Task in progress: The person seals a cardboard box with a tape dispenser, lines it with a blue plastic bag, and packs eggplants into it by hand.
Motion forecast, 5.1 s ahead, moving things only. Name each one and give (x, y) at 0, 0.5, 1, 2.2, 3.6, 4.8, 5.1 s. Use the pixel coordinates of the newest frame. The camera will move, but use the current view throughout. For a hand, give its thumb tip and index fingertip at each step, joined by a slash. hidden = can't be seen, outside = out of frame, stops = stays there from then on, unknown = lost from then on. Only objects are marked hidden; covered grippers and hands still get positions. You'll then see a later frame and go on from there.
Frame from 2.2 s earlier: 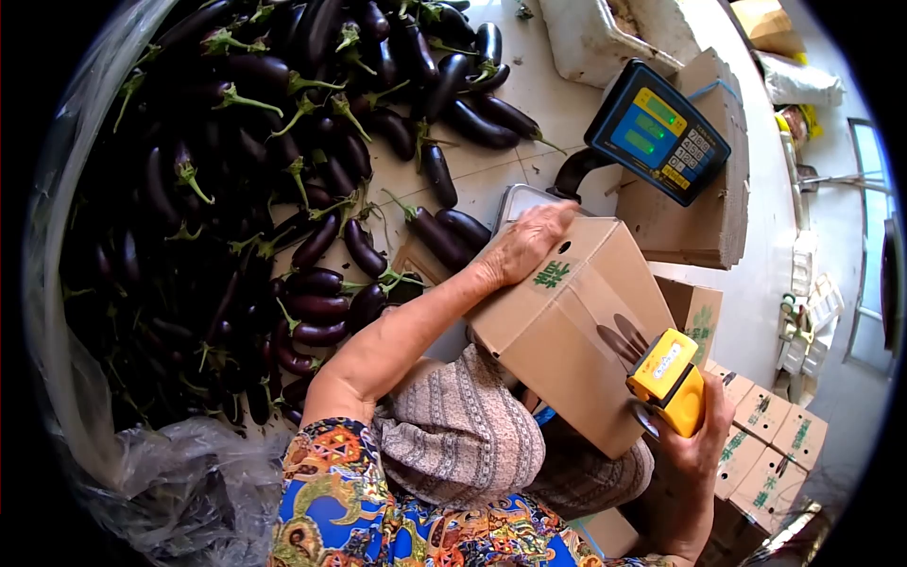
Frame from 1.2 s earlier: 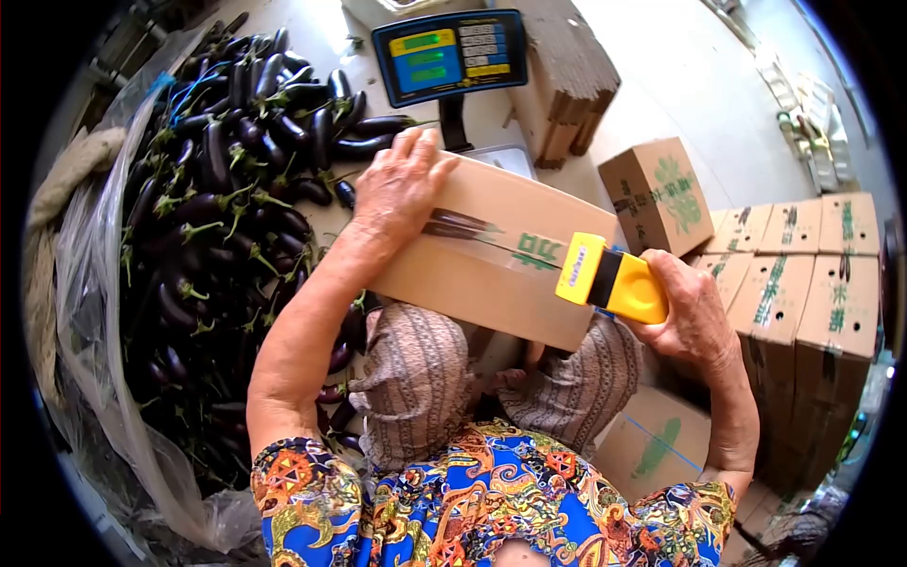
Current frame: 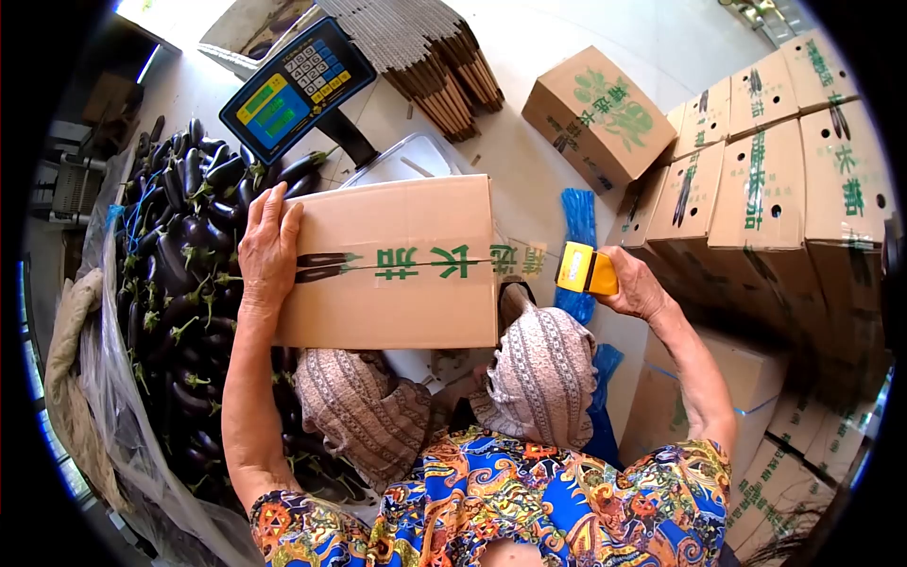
cardboard box with green print: (390, 264) (388, 252) (408, 243) (351, 255) (389, 275) (428, 284) (428, 284)
yellow tape dispenser: (585, 271) (514, 237) (539, 242) (547, 240) stops
blue plastic bag: (577, 234) (577, 234) (577, 234) (577, 234) (577, 234) (576, 278) (623, 320)
left hand: (296, 205)/(281, 182) (288, 206)/(273, 183) (293, 199)/(280, 178) (207, 268)/(232, 258) (330, 254)/(335, 250) (276, 286)/(281, 280) (342, 236)/(350, 219)
right hand: (593, 286)/(596, 253) (530, 254)/(534, 233) (538, 231)/(555, 226) (490, 187)/(465, 168) (483, 202)/(470, 212) (578, 302)/(585, 307) (643, 291)/(642, 268)

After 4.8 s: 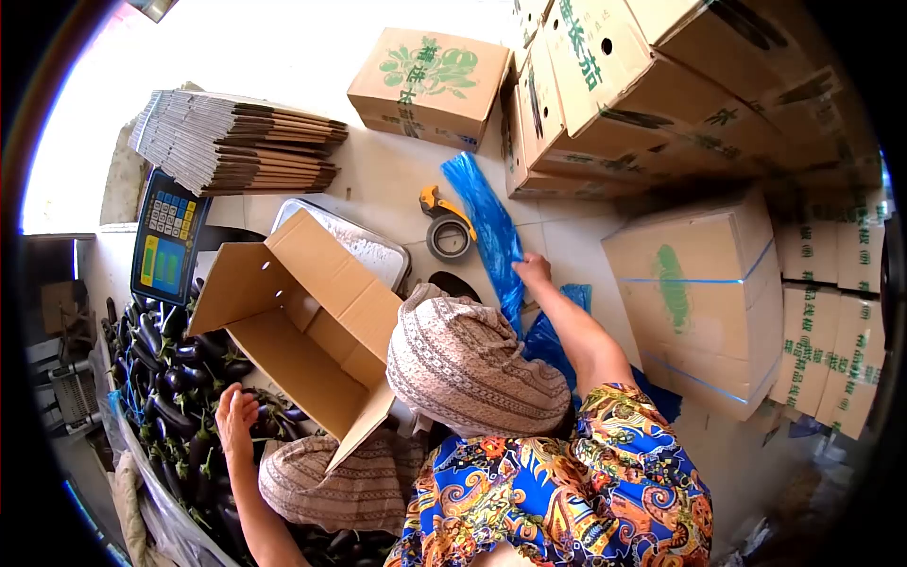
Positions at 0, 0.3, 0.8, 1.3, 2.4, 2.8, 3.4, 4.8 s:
blue plastic bag: (492, 241) (531, 259) (267, 290) (116, 476) (296, 460) (359, 462) (332, 496) (308, 556)
left hand: (234, 391)/(238, 385) (212, 341)/(221, 323) (152, 250)/(215, 190) unknown
right hand: (511, 260)/(522, 260) (541, 219)/(529, 197) (262, 300)/(243, 188) (291, 443)/(281, 428) (306, 432)/(311, 441) (478, 503)/(471, 484) (314, 473)/(309, 448) (497, 519)/(452, 494)

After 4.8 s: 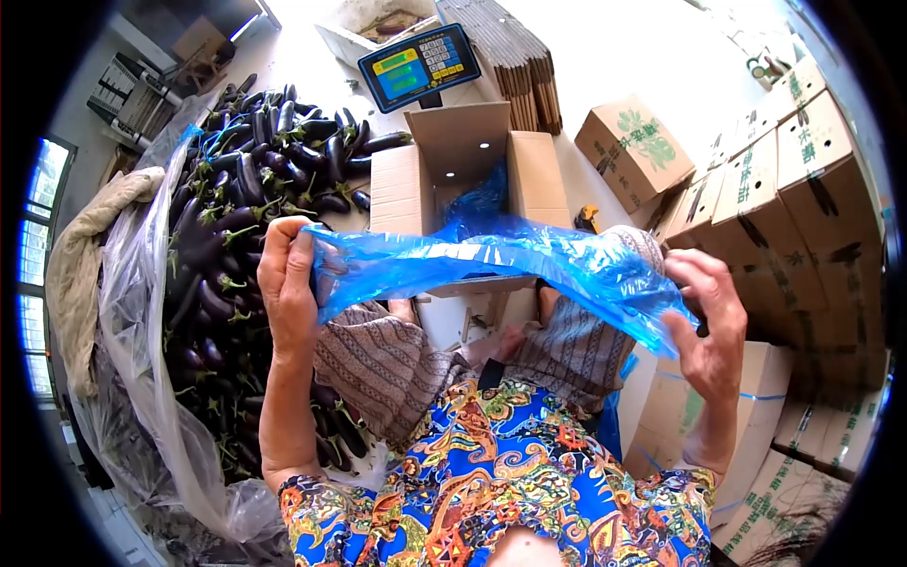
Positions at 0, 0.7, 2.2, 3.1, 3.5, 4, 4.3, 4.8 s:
blue plastic bag: (482, 258) (452, 275) (459, 245) (467, 214) (488, 237) (464, 198) (470, 203) (459, 209)
left hand: (301, 230)/(310, 225) (312, 189)/(322, 196) (325, 227)/(325, 224) (374, 136)/(372, 142) (360, 202)/(362, 203) (370, 257)/(371, 239) (371, 259)/(382, 235) (347, 275)/(347, 275)
right hand: (658, 322)/(668, 261) (509, 359)/(485, 333) (560, 141)/(557, 140) (536, 117)/(540, 120) (598, 183)/(604, 181) (567, 244)/(573, 237) (570, 272)/(558, 256) (596, 287)/(587, 290)

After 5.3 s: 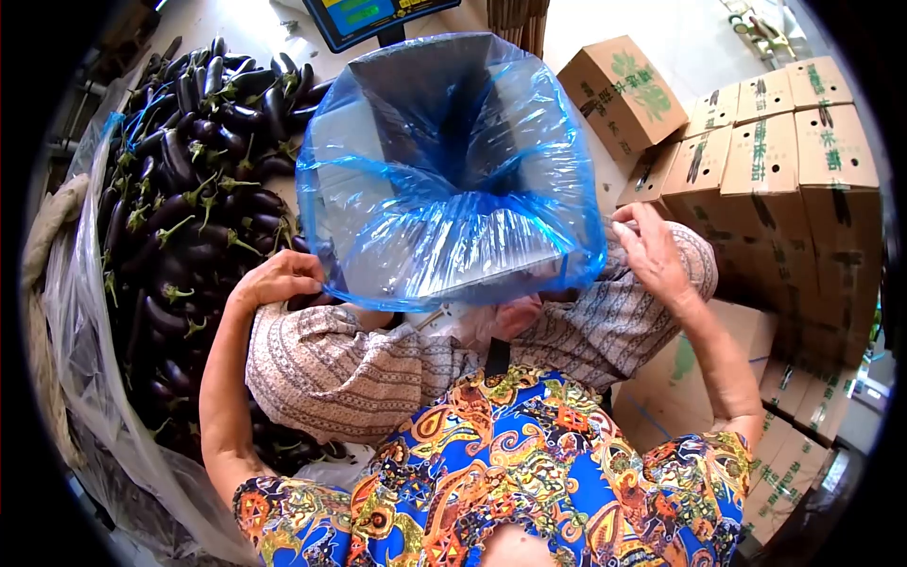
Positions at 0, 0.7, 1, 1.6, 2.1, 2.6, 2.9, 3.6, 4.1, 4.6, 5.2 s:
cardboard box with green print: (446, 167) (446, 167) (446, 167) (446, 167) (446, 167) (455, 190) (446, 183) (439, 175) (435, 193) (432, 195) (417, 175)
blue plastic bag: (448, 177) (466, 178) (458, 174) (448, 177) (453, 176) (455, 197) (444, 189) (455, 190) (448, 203) (453, 205) (456, 165)
left hand: (316, 290)/(316, 288) (349, 271)/(357, 257) (345, 270)/(349, 248) (329, 255)/(332, 236) (352, 240)/(359, 228) (368, 266)/(377, 253) (361, 257)/(370, 241) (353, 238)/(369, 226) (352, 258)/(368, 250) (356, 264)/(377, 247) (327, 270)/(328, 258)
right hand: (612, 232)/(617, 224) (626, 246)/(597, 229) (586, 247)/(587, 232) (599, 209)/(589, 210) (604, 228)/(607, 223) (542, 236)/(524, 188) (493, 217)/(495, 197) (450, 214)/(450, 209) (456, 250)/(453, 246) (478, 246)/(478, 241) (439, 187)/(419, 175)

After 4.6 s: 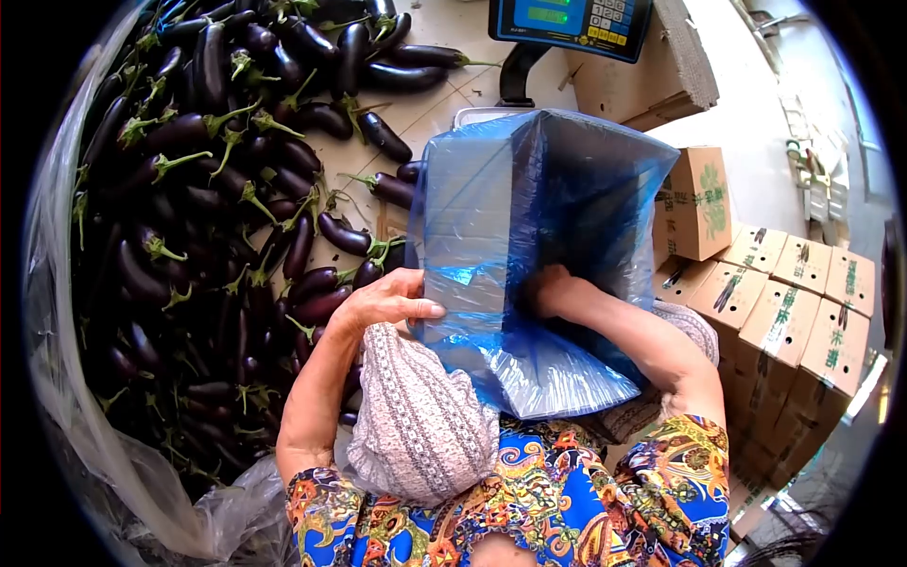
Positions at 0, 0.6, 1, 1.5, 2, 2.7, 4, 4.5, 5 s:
cardboard box with green print: (536, 262) (529, 235) (529, 235) (529, 235) (529, 235) (529, 235) (537, 241) (547, 260) (541, 252)
blue plastic bag: (536, 266) (549, 221) (530, 240) (532, 244) (532, 244) (532, 244) (537, 248) (543, 268) (536, 267)
dark purple eggplant: hidden (253, 389) (270, 377) (278, 266) (561, 239) (514, 210) (495, 208) hidden hidden
dark purple eggplant: hidden hidden hidden hidden hidden (247, 344) (568, 215) (559, 233) hidden
left hand: (438, 314)/(455, 292) (390, 300)/(388, 280) (291, 372)/(269, 383) (341, 269)/(306, 134) (259, 353)/(244, 347) (259, 367)/(245, 364) (561, 246)/(558, 191) (398, 191)/(379, 133) (399, 150)/(407, 162)
right hand: (532, 306)/(531, 297) (525, 237)/(508, 215) (530, 292)/(531, 280) (477, 146)/(396, 114) (552, 209)/(567, 197) (493, 226)/(512, 203) (602, 207)/(614, 178) (622, 233)/(644, 209) (535, 248)/(535, 227)

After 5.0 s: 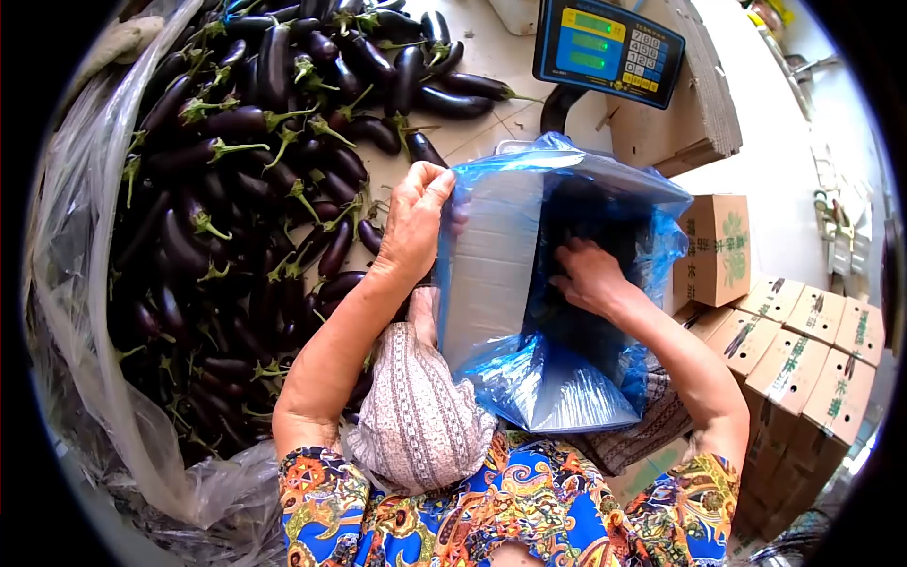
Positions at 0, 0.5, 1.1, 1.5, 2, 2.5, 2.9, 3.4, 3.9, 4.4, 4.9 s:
dark purple eggplant with long stem: hidden hidden (272, 286) (462, 262) (584, 275) hidden hidden hidden hidden hidden hidden
dark purple eggplant: (286, 297) (286, 297) (286, 297) (286, 297) (286, 297) (286, 297) (292, 286) (403, 237) (569, 318) hidden hidden
left hand: (446, 172)/(452, 183) (463, 200)/(463, 201) (276, 308)/(258, 289) (454, 293)/(466, 241) (507, 278)/(537, 252) (299, 325)/(290, 313) (302, 303)/(278, 285) (423, 295)/(353, 197) (308, 282)/(312, 265) (265, 376)/(261, 370) (247, 356)/(230, 378)
right hand: (558, 277)/(560, 257) (545, 254)/(541, 242) (560, 256)/(567, 251) (571, 234)/(542, 252) (577, 226)/(583, 221) (560, 244)/(567, 220) (552, 290)/(549, 277) (470, 325)/(504, 193) (550, 284)/(563, 267) (536, 288)/(541, 261) (531, 301)/(537, 276)

